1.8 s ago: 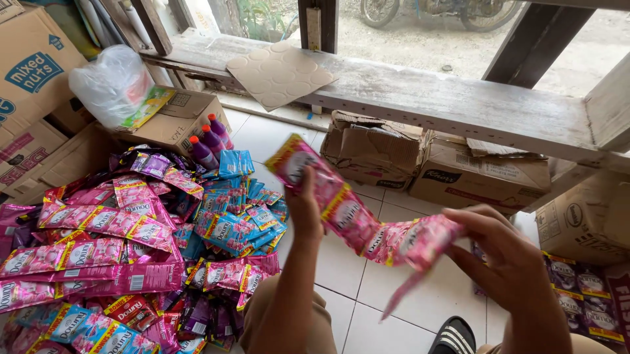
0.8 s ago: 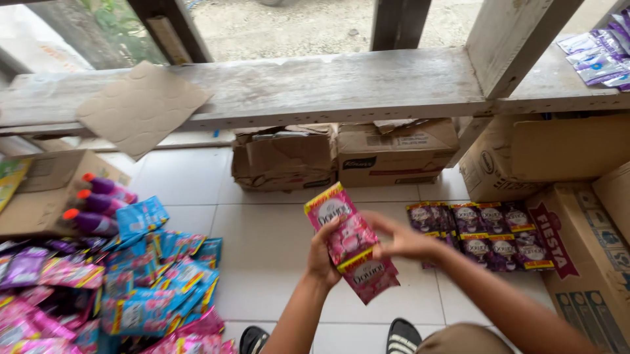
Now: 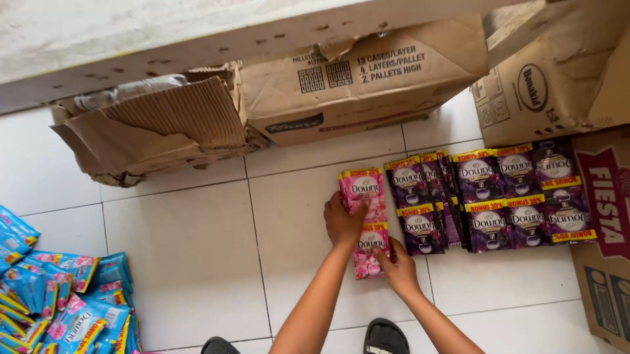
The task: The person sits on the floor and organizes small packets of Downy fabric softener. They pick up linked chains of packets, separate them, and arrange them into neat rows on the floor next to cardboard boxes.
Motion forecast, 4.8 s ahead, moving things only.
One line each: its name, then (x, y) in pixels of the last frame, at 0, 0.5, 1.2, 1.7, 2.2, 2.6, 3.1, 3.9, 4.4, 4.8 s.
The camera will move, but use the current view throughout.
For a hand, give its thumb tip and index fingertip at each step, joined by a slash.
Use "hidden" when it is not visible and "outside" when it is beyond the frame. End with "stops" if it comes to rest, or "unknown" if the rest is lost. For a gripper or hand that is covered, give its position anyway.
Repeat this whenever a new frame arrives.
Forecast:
pink Downy sachet strip: (366, 222) (367, 216) (391, 204) (391, 201) (402, 196) (406, 197) (411, 192) (409, 196) (407, 199) (403, 218)
folded purple Downy sachet stack: (419, 205) (421, 189) (440, 186) (438, 184) (440, 189) (444, 191) (447, 190) (448, 192) (445, 195) (440, 232)
left hand: (368, 205)/(345, 195) (366, 214)/(345, 201) (387, 202)/(366, 188) (386, 200)/(367, 184) (400, 205)/(380, 180) (402, 220)/(381, 200) (422, 203)/(397, 170) (410, 206)/(384, 181) (407, 213)/(387, 188) (367, 238)/(339, 222)
right hand: (375, 251)/(382, 237) (398, 217)/(397, 201) (426, 201)/(430, 179) (427, 205)/(443, 180) (426, 221)/(436, 200) (421, 237)/(421, 217) (415, 251)/(421, 225) (415, 256)/(435, 226) (431, 245)/(453, 224) (432, 276)/(444, 258)

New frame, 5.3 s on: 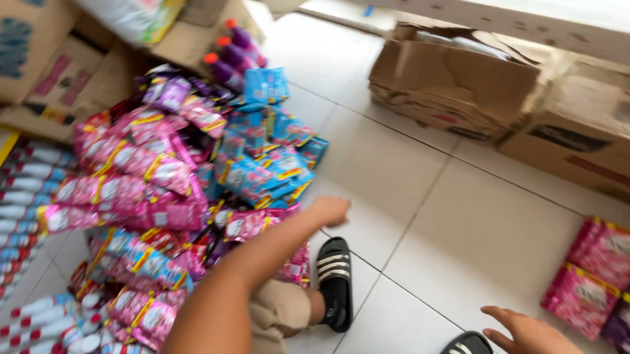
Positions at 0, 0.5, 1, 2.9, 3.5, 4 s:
pink Downy sachet strip: (256, 226) (256, 226) (266, 206) (460, 307) outside (483, 278)
left hand: (346, 221)/(344, 210) (256, 238)/(256, 247) (253, 200)/(261, 198) (384, 152)/(393, 136) (418, 207)/(438, 188) (462, 207)/(487, 190)
right hand: (487, 332)/(486, 311) (306, 234)/(307, 221) (330, 205)/(325, 208) unknown

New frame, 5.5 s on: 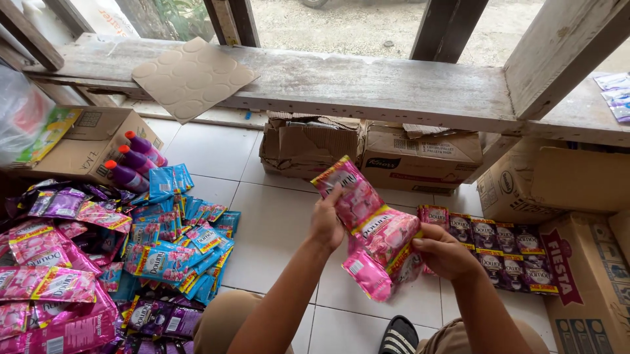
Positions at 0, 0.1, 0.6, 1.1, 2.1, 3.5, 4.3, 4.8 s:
pink Downy sachet strip: (374, 228) (363, 224) (301, 228) (271, 229) (264, 250) (328, 187) (307, 209) (321, 205)
left hand: (335, 183)/(346, 181) (322, 173)/(332, 170) (237, 168)/(248, 163) (164, 183)/(175, 177) (142, 193)/(160, 191) (309, 182)/(317, 181) (284, 184)/(291, 178) (320, 204)/(319, 187)
right hand: (418, 241)/(401, 228) (410, 246)/(396, 239) (361, 302)/(351, 293) (374, 286)/(368, 278) (386, 278)/(377, 274) (346, 149)/(334, 143) (331, 211)/(332, 186) (345, 198)/(343, 197)

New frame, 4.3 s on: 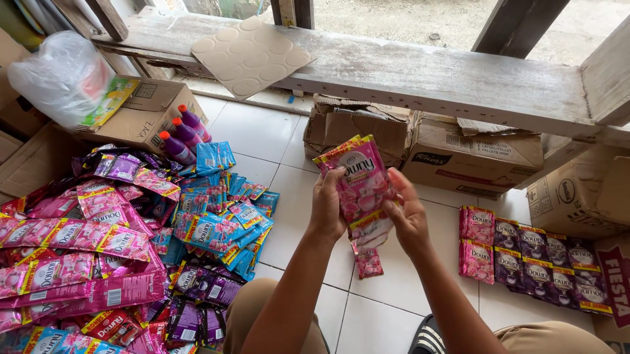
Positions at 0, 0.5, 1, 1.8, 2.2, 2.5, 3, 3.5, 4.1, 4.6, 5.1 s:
pink Downy sachet strip: (360, 197) (375, 194) (347, 190) (294, 214) (332, 219) (373, 181) (391, 217) (409, 252) (416, 267) (430, 258) (431, 258)
left hand: (340, 168)/(346, 163) (377, 192)/(376, 175) (334, 165)/(342, 160) (233, 156)/(237, 148) (287, 157)/(293, 146) (345, 177)/(355, 163) (390, 195)/(397, 193) (415, 213)/(426, 218) (435, 239)/(429, 236) (437, 246)/(426, 226) (438, 258)/(430, 239)
right hand: (386, 201)/(388, 176) (401, 189)/(396, 188) (408, 204)/(372, 196) (377, 284)/(365, 273) (411, 235)/(408, 217) (406, 170)/(410, 150) (409, 171)/(409, 158) (440, 268)/(431, 253) (437, 282)/(435, 284) (442, 279)/(445, 281) (447, 288)/(448, 285)

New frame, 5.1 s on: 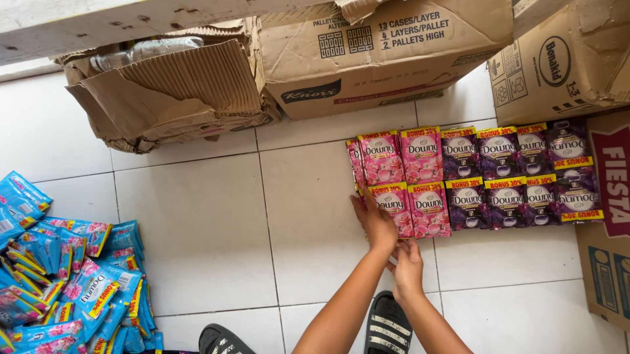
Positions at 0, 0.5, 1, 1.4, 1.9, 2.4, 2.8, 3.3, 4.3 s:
left hand: (379, 209)/(361, 186) (377, 179)/(364, 166) (381, 189)/(372, 173) (375, 192)/(363, 175) (380, 185)/(364, 170) (380, 192)/(364, 172) (240, 280)/(237, 262) outside outside
right hand: (399, 248)/(402, 236) (409, 202)/(421, 180) (400, 194)/(411, 165) (395, 184)/(410, 157) (427, 196)/(433, 173) (428, 194)/(438, 169) (374, 269)/(369, 246) outside outside

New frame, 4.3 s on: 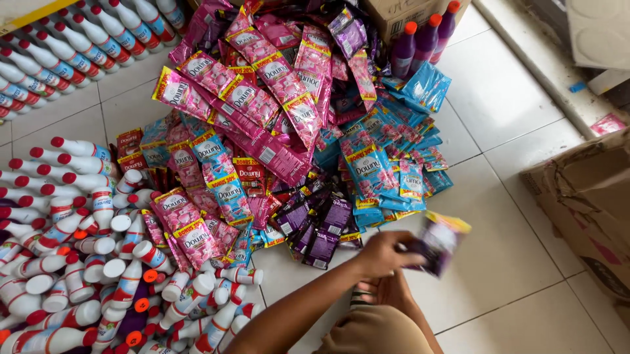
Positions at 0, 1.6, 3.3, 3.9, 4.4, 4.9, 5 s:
long purple Downy sachet strip: (435, 244) outside outside outside (512, 346) (541, 320) (558, 340)
right hand: (394, 260)/(365, 269) outside unknown

